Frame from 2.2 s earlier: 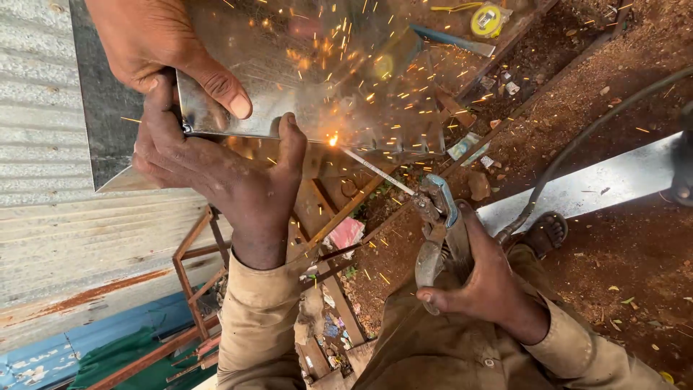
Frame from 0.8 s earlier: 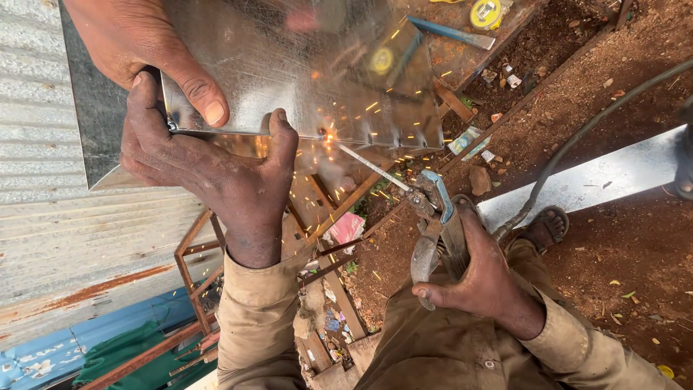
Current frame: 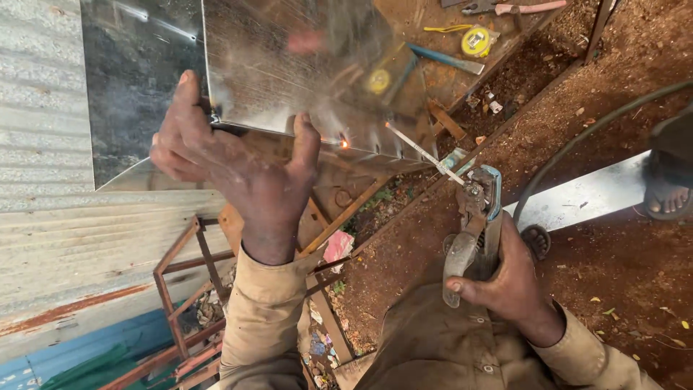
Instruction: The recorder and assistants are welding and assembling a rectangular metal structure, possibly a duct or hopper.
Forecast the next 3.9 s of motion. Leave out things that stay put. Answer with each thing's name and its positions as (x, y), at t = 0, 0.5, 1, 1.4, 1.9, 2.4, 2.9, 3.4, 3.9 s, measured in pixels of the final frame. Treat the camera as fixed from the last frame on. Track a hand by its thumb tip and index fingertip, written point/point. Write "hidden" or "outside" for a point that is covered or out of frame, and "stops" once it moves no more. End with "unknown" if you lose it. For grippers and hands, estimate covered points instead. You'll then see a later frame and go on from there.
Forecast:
welding electrode holder with rod: (479, 227) (481, 231) (514, 214) (527, 220) (545, 209) (535, 197) (529, 203) (538, 203) (534, 206)
rectangular sheet-metal duct: (265, 87) (239, 103) (256, 126) (274, 124) (250, 106) (250, 106) (241, 124) (249, 121) (264, 104)
left hand: (296, 119)/(193, 94) (290, 124)/(193, 100) (309, 134)/(224, 132) (314, 129)/(245, 132) (258, 132)/(226, 111) (281, 132)/(223, 146) (274, 144)/(212, 133) (254, 128)/(188, 90) (255, 122)/(206, 101)
right hand: (450, 285)/(472, 207) (450, 286)/(481, 205) (496, 274)/(500, 194) (517, 274)/(518, 196) (528, 254)/(536, 188) (508, 237)/(529, 187) (509, 242)/(521, 190) (520, 245)/(528, 189) (520, 252)/(522, 189)

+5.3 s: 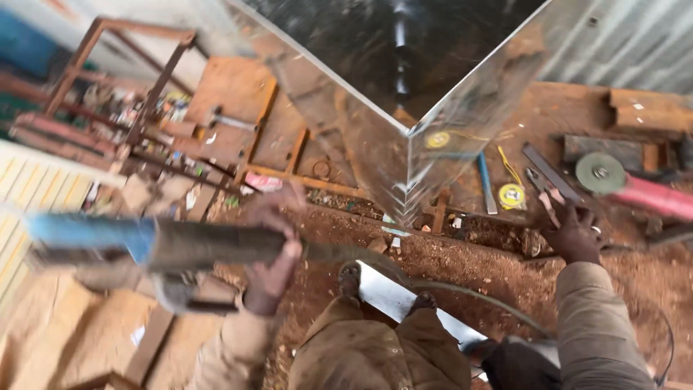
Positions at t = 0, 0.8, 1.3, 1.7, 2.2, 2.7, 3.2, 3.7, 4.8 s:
welding electrode holder with rod: (162, 247) (202, 59) (214, 64) (200, 65) (190, 77) (192, 82) (200, 88) (199, 97) (193, 93)
pink-handled pliers: (548, 197) (453, 230) (522, 269) (474, 207) (490, 268) (482, 242) (546, 247) (524, 258) (491, 201)
rectangular sheet-metal duct: (395, 92) (375, 102) (362, 107) (364, 108) (368, 112) (381, 120) (387, 130) (399, 146) (391, 131)
left hand: (301, 248)/(290, 239) (307, 115)/(298, 94) (295, 111)/(287, 98) (293, 119)/(286, 106) (295, 121)/(289, 93) (312, 131)/(302, 115) (331, 150)/(319, 130) (349, 160)/(335, 145) (342, 146)/(333, 134)
right hand: (537, 224)/(569, 196) (424, 269)/(411, 255) (392, 239)/(381, 238) (408, 259)/(405, 236) (522, 307)/(540, 292) (538, 244)/(541, 238) (609, 330)/(600, 312) (622, 337)/(576, 308) (663, 366)/(606, 337)

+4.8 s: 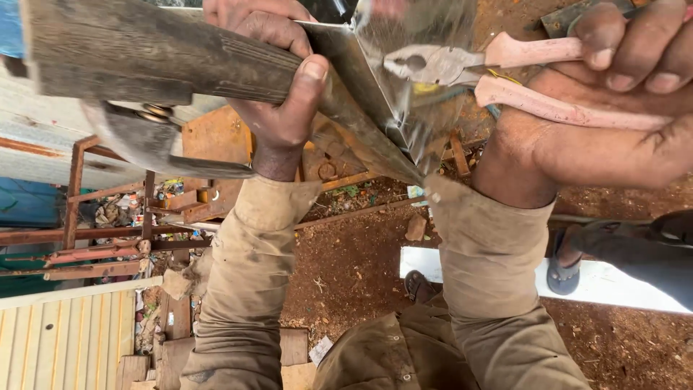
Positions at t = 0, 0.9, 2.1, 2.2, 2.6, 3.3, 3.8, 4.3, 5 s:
welding electrode holder with rod: (146, 65) (162, 87) (405, 327) (430, 319) (477, 248) (503, 242) (469, 222) (463, 226) (465, 227)
pink-handled pliers: (493, 74) (397, 194) (553, 90) stops
rectangular sheet-metal duct: (363, 60) (363, 62) (332, 50) (332, 50) (332, 50) (332, 50) (325, 51) (321, 50) (331, 56)
left hand: (324, 63)/(309, 61) (342, 80)/(319, 71) (466, 244)/(446, 238) (477, 262)/(457, 242) (450, 272)/(437, 227) (256, 83)/(205, 42) (234, 51)/outside (246, 49)/outside (238, 52)/outside
right hand: outside/(685, 116) (384, 156)/(384, 100) (532, 228)/(513, 205) (503, 314)/(470, 241) (448, 318)/(452, 238) (474, 305)/(494, 214) (436, 296)/(484, 183) (419, 289)/(471, 191) (424, 291)/(489, 189)

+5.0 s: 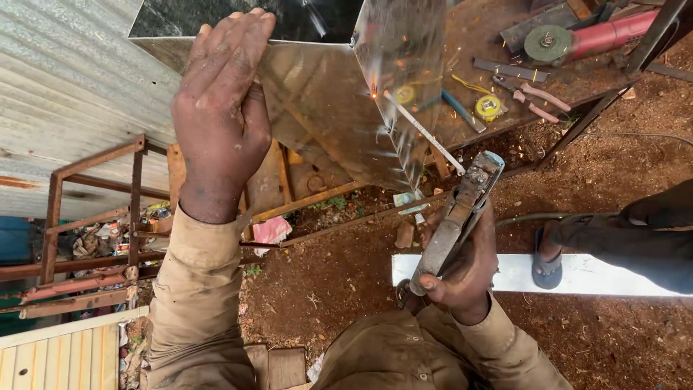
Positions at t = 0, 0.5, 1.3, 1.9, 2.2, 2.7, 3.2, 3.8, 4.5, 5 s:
welding electrode holder with rod: (458, 220) (451, 222) (474, 227) (457, 222) (460, 212) (454, 194) (452, 192) (500, 229) (562, 243) (616, 187)
rectangular sheet-metal duct: (325, 76) (325, 75) (325, 75) (327, 73) (324, 75) (319, 79) (318, 81) (319, 76) (376, 77) (373, 47)
left hand: (244, 75)/(268, 22) (247, 73)/(269, 19) (243, 71)/(267, 18) (243, 73)/(266, 10) (255, 75)/(268, 18) (249, 79)/(263, 19) (247, 75)/(261, 19) (250, 79)/(250, 15) (286, 91)/(263, 50) (316, 101)/(292, 60)
right hand: (425, 281)/(478, 184) (419, 281)/(470, 186) (427, 279)/(486, 192) (421, 281)/(482, 186) (417, 281)/(480, 176) (412, 273)/(467, 156) (411, 271)/(467, 155) (464, 277)/(522, 202) (535, 275)/(587, 234) (604, 227)/(636, 159)

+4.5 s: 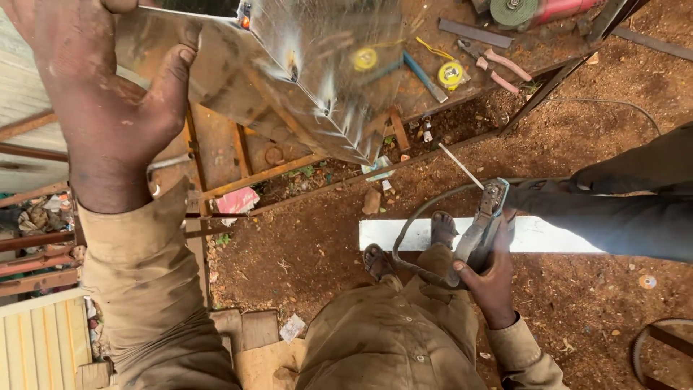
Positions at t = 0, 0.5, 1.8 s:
welding electrode holder with rod: (482, 230) (529, 179) (573, 56)
rectangular sheet-metal duct: (276, 60) (265, 25) (236, 19)
left hand: (169, 70)/(123, 18) (203, 83)/(155, 33) (131, 94)/(72, 33)
right hand: (456, 261)/(503, 222) (516, 216)/(548, 152) (563, 99)/(590, 9)

